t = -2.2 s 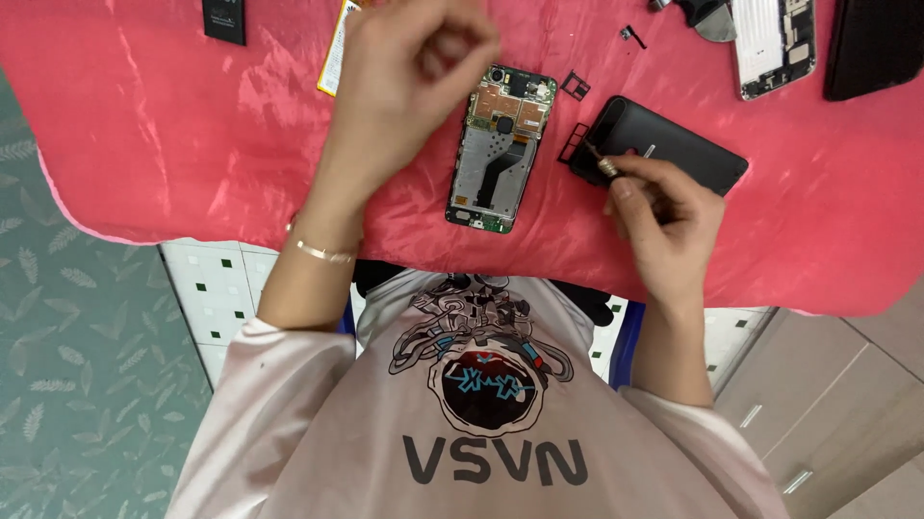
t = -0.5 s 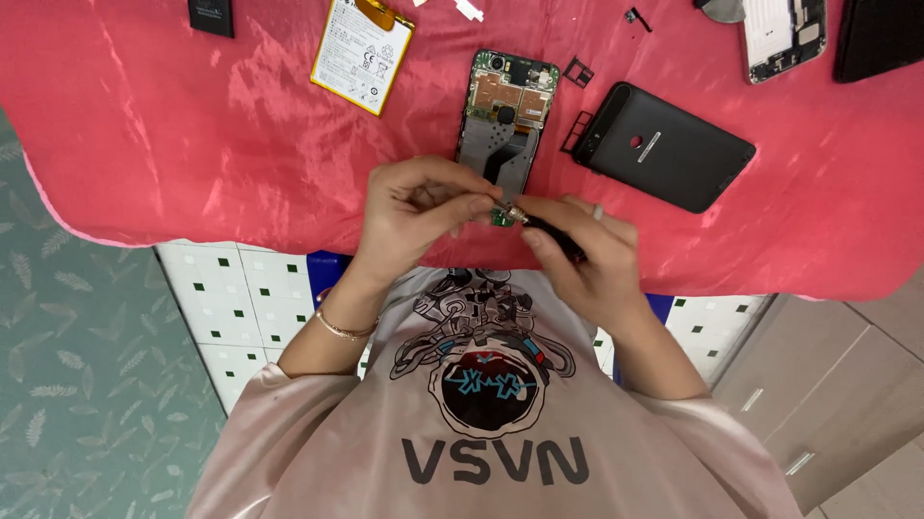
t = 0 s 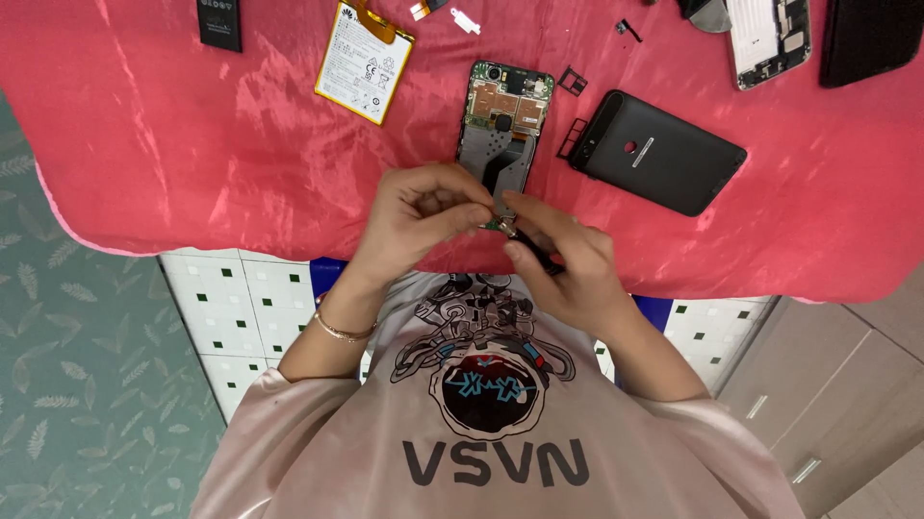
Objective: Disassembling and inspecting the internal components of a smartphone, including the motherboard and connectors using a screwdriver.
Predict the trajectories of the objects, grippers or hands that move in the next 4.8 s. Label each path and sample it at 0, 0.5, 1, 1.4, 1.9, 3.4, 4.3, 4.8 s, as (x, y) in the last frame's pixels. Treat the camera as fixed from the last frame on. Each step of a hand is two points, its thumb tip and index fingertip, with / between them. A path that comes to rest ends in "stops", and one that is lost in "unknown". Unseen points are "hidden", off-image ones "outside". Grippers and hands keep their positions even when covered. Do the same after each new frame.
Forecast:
opened smartphone with exposed motherboard: (501, 146) (501, 146) (501, 146) (502, 152) (510, 144) (519, 169) (519, 168) (519, 175)
black-handled precision screwdriver: (531, 248) (535, 261) (563, 217) (570, 192) (569, 200) (571, 231) (574, 205) (577, 204)
left hand: (490, 211)/(494, 201) (490, 219)/(493, 209) (470, 152)/(445, 117) (505, 152)/(468, 118) (514, 122)/(494, 121) (518, 172)/(491, 155) (519, 162)/(493, 151) (518, 157)/(497, 150)
right hand: (509, 241)/(509, 203) (514, 235)/(487, 215) (538, 202)/(527, 171) (548, 176)/(541, 145) (554, 189)/(537, 156) (556, 204)/(537, 175) (567, 200)/(561, 185) (574, 203)/(572, 181)

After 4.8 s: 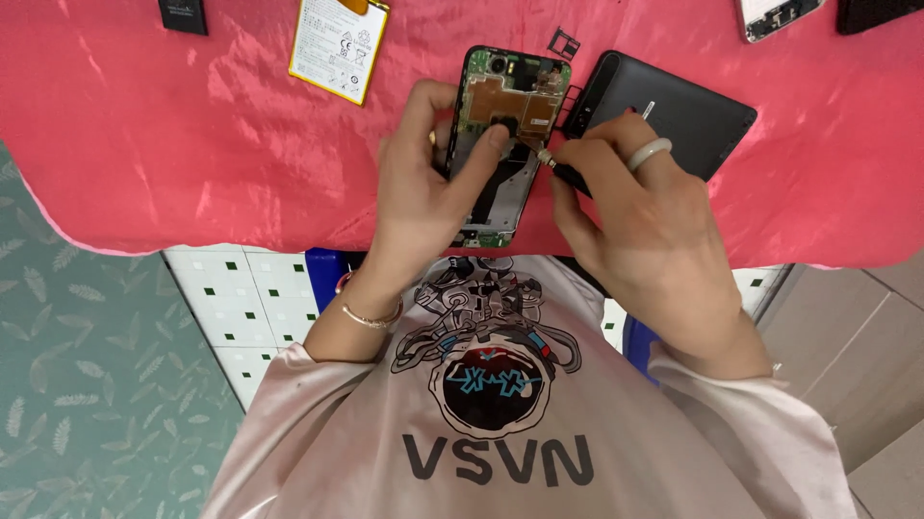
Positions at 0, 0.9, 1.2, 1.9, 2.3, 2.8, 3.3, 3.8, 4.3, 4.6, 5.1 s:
opened smartphone with exposed motherboard: (504, 147) (489, 145) (493, 153) (496, 159) (494, 156) (495, 156) (493, 153) stops
black-handled precision screwdriver: (567, 174) (560, 182) (554, 190) (550, 194) (549, 191) (551, 190) (578, 184) (569, 174) (542, 184) (522, 184) (533, 163)
left hand: (501, 127)/(477, 121) (485, 125)/(457, 121) (486, 136)/(456, 131) (489, 140)/(461, 133) (488, 138)/(460, 133) (491, 139)/(461, 134) (486, 132)/(459, 135) (486, 121)/(464, 128) (482, 127)/(447, 138) (483, 128)/(446, 139) (484, 120)/(448, 135)
right hand: (564, 174)/(561, 150) (558, 179)/(544, 127) (551, 188)/(540, 141) (555, 187)/(533, 146) (556, 185)/(533, 143) (556, 186)/(536, 142) (548, 170)/(552, 150) (521, 143)/(526, 145) (527, 145)/(517, 141) (494, 161)/(515, 144) (514, 138)/(519, 136)

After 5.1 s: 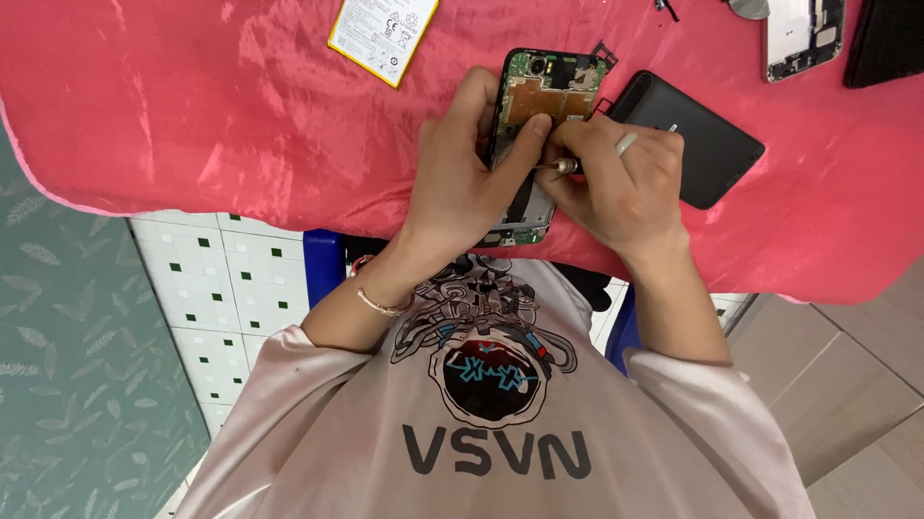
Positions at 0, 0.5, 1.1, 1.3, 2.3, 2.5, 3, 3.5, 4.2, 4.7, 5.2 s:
opened smartphone with exposed motherboard: (540, 148) (544, 140) (530, 112) stops
black-handled precision screwdriver: (573, 166) (609, 144) (617, 144) (592, 153) (602, 219) (602, 222) (605, 218) (605, 213) (603, 226) (604, 231) (604, 234)
left hand: (543, 116)/(505, 126) (547, 111)/(510, 117) (523, 152)/(523, 126) (546, 174)/(549, 154) (536, 172)/(539, 166) (538, 178)/(543, 168) (540, 174)/(545, 171) (542, 170)/(549, 163) (537, 191)/(540, 188) (535, 199)/(540, 193) (541, 202)/(545, 196)
right hand: (558, 140)/(564, 138) (578, 134)/(577, 133) (578, 160)/(585, 164) (563, 172)/(565, 172) (563, 205)/(559, 179) (563, 200)/(556, 178) (567, 194)/(558, 183) (586, 186)/(566, 183) (567, 220)/(560, 192) (565, 228)/(571, 203) (566, 228)/(573, 205)

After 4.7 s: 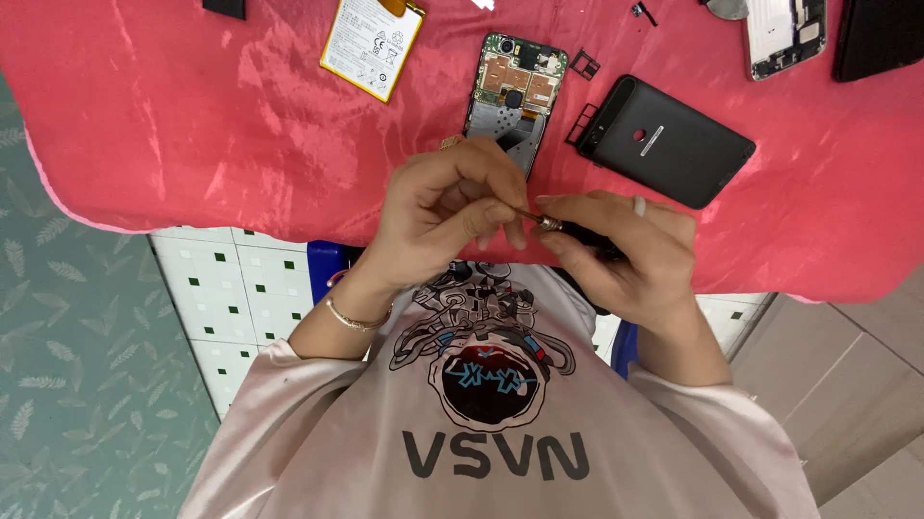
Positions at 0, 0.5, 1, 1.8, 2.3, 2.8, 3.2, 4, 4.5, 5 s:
opened smartphone with exposed motherboard: (510, 123) (510, 123) (510, 123) (511, 122) (508, 136) (513, 136) (519, 145) (524, 146) (527, 143) (531, 140)
black-handled precision screwdriver: (583, 235) (582, 238) (571, 242) (576, 169) (582, 164) (572, 185) (569, 198) (567, 200) (578, 207) (585, 208)
left hand: (509, 206)/(513, 200) (515, 209)/(519, 203) (523, 210)/(524, 200) (492, 117)/(465, 81) (517, 105)/(497, 102) (514, 131)/(489, 121) (522, 150)/(493, 138) (525, 163)/(494, 146) (524, 160)/(497, 142) (525, 161)/(501, 142)
right hand: (545, 232)/(550, 208) (545, 233)/(551, 210) (541, 233)/(553, 210) (552, 147)/(547, 121) (554, 148)/(548, 122) (554, 173)/(542, 146) (551, 182)/(542, 153) (552, 186)/(548, 163) (551, 191)/(567, 179) (557, 192)/(574, 178)

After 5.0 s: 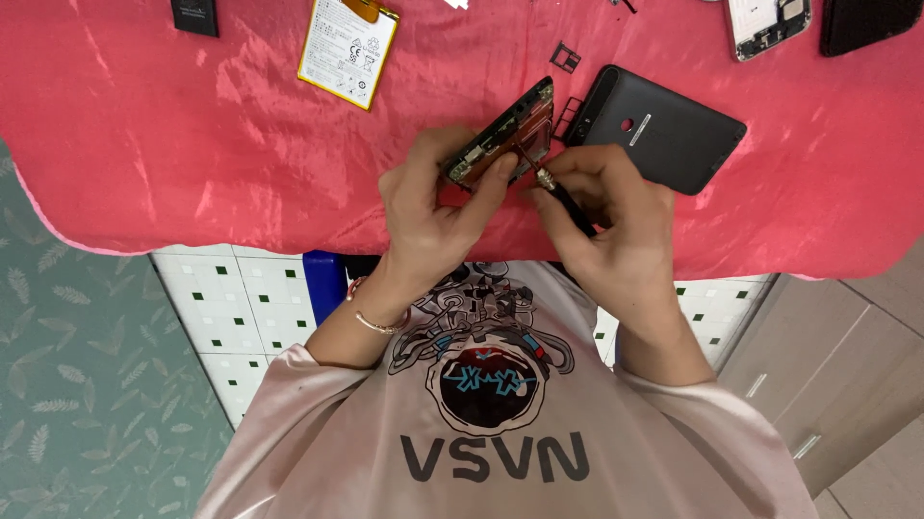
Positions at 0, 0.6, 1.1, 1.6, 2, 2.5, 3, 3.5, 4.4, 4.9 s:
opened smartphone with exposed motherboard: (507, 140) (504, 134) (500, 131) (504, 133) (509, 133) (507, 133) (506, 163) (476, 238) (455, 298) (464, 221)
black-handled precision screwdriver: (569, 205) (577, 197) (581, 190) (582, 191) (585, 192) (584, 189) (585, 216) (552, 271) hidden hidden
left hand: (504, 161)/(477, 143) (501, 154)/(469, 141) (496, 146)/(464, 131) (499, 149)/(467, 136) (500, 155)/(473, 142) (501, 155)/(474, 138) (502, 171)/(471, 150) (471, 227)/(443, 217) (452, 253)/(448, 217) (469, 162)/(468, 135)
right hand: (539, 189)/(555, 175) (565, 196)/(566, 164) (560, 184)/(560, 158) (550, 190)/(569, 158) (554, 192)/(573, 164) (566, 184)/(578, 168) (557, 206)/(571, 181) (532, 271)/(555, 256) (584, 303)/(543, 314) (608, 190)/(615, 204)

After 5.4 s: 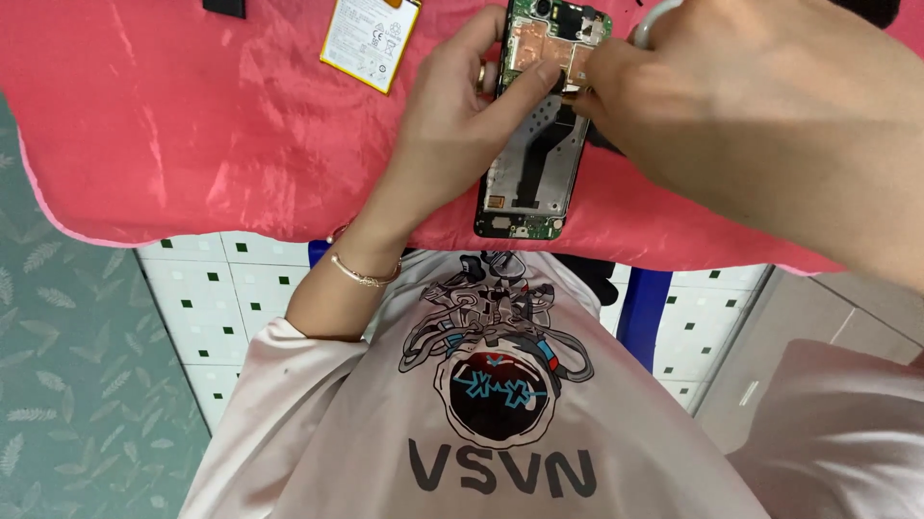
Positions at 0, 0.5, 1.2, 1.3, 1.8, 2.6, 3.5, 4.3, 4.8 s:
opened smartphone with exposed motherboard: (539, 121) (547, 128) (559, 122) (558, 121) (560, 123) (565, 122) (559, 116) (560, 121) (571, 129)
black-handled precision screwdriver: hidden hidden (680, 110) (680, 102) (662, 109) (637, 117) (637, 117) (644, 112) (649, 127)
left hand: (559, 57)/(555, 52) (561, 67)/(558, 56) (570, 77)/(534, 83) (571, 76)/(535, 82) (573, 80)/(548, 84) (584, 75)/(550, 88) (576, 74)/(542, 85) (578, 77)/(545, 85) (589, 86)/(556, 97)
right hand: (643, 66)/(690, 102) (600, 107)/(671, 79) (722, 110)/(651, 107) (687, 113)/(639, 98) (692, 80)/(629, 86) (622, 118)/(664, 82) (623, 122)/(654, 69) (617, 118)/(717, 123) (635, 122)/(706, 107)

